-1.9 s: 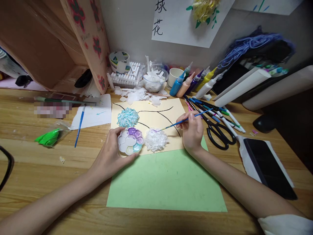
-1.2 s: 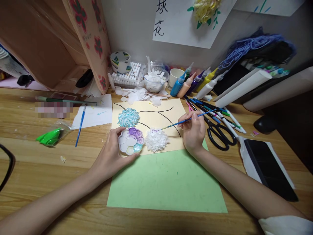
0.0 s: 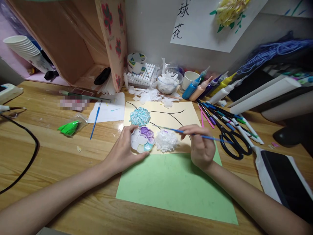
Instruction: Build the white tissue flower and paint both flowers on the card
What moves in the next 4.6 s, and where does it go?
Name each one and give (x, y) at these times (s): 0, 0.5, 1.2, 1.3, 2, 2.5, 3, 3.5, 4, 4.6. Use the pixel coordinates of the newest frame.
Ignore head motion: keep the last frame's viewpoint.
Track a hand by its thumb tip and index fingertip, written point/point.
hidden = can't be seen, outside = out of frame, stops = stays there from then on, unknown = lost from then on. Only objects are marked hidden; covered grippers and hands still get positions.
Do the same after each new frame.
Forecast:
flower-shaped paint palette: (142, 140) (141, 138) (142, 138) (142, 138) (139, 137) stops
long blue paintbrush: (191, 134) (210, 134) (211, 135) (211, 134) (208, 137) (208, 144) (211, 146) (220, 127) (218, 151) (215, 154)
left hand: (147, 150)/(139, 128) (146, 149)/(137, 126) (146, 149)/(138, 126) (146, 148)/(138, 126) (143, 146)/(136, 125) (143, 145)/(134, 124) stops
right hand: (195, 133)/(186, 133) (209, 133)/(207, 133) (206, 135)/(203, 134) (210, 134)/(204, 133) (201, 135)/(201, 135) (196, 141)/(197, 140) (198, 143)/(199, 141) (216, 127)/(211, 125) (200, 146)/(197, 145) (197, 148)/(190, 145)

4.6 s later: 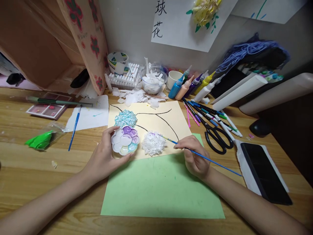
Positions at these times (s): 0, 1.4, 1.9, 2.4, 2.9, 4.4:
long blue paintbrush: (200, 155) (198, 153) (199, 155) (194, 150) (170, 153) (187, 135)
right hand: (183, 149)/(176, 148) (183, 149)/(176, 148) (183, 149)/(176, 148) (183, 148)/(176, 146) (159, 152)/(147, 146) (172, 136)/(166, 140)

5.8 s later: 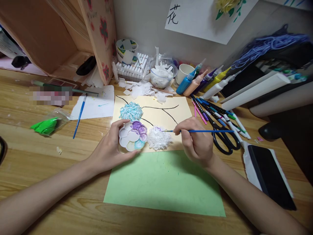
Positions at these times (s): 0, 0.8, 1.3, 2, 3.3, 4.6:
long blue paintbrush: (199, 131) (190, 144) (210, 139) (195, 131) (195, 132) (212, 148)
left hand: (137, 148)/(130, 121) (138, 153)/(133, 124) stops
right hand: (182, 130)/(175, 135) (172, 143)/(163, 139) (187, 137)/(176, 135) (180, 131)/(172, 133) (181, 131)/(174, 135) (185, 141)/(176, 140)

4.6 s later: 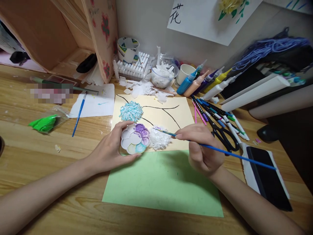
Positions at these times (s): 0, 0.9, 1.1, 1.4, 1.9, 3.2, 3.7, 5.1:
long blue paintbrush: (213, 148) (189, 145) (188, 144) (187, 149) (233, 148) (206, 149) (215, 152) (191, 148)
right hand: (186, 141)/(177, 140) (173, 143)/(165, 140) (173, 143)/(165, 140) (174, 145)/(164, 144) (201, 139)/(190, 142) (186, 143)/(180, 146) (191, 144)/(183, 146) (176, 147)/(167, 146)

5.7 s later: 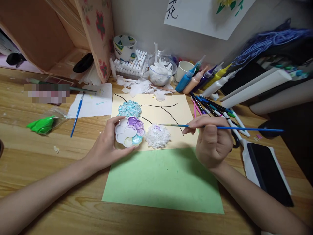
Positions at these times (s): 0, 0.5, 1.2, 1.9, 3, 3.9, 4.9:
long blue paintbrush: (220, 128) (200, 132) (204, 131) (203, 129) (200, 127) (185, 147) (200, 126)
left hand: (134, 144)/(125, 118) (134, 144)/(124, 118) (134, 143)/(125, 118) (134, 144)/(125, 118) (134, 144)/(126, 118) (136, 151)/(132, 121) (136, 148)/(128, 120)
right hand: (210, 126)/(192, 129) (187, 131)/(177, 134) (191, 130)/(179, 134) (192, 128)/(179, 132) (191, 126)/(178, 129) (173, 147)/(161, 142) (187, 126)/(176, 130)

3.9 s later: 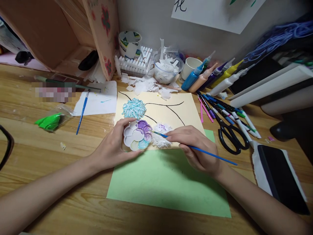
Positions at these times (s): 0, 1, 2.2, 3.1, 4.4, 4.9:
long blue paintbrush: (194, 148) (210, 126) (206, 124) (191, 142) (200, 119) (190, 113)
right hand: (181, 147)/(167, 141) (195, 126)/(183, 129) (193, 125)/(181, 130) (179, 142)/(168, 137) (194, 118)/(182, 120) (192, 109)/(184, 114)

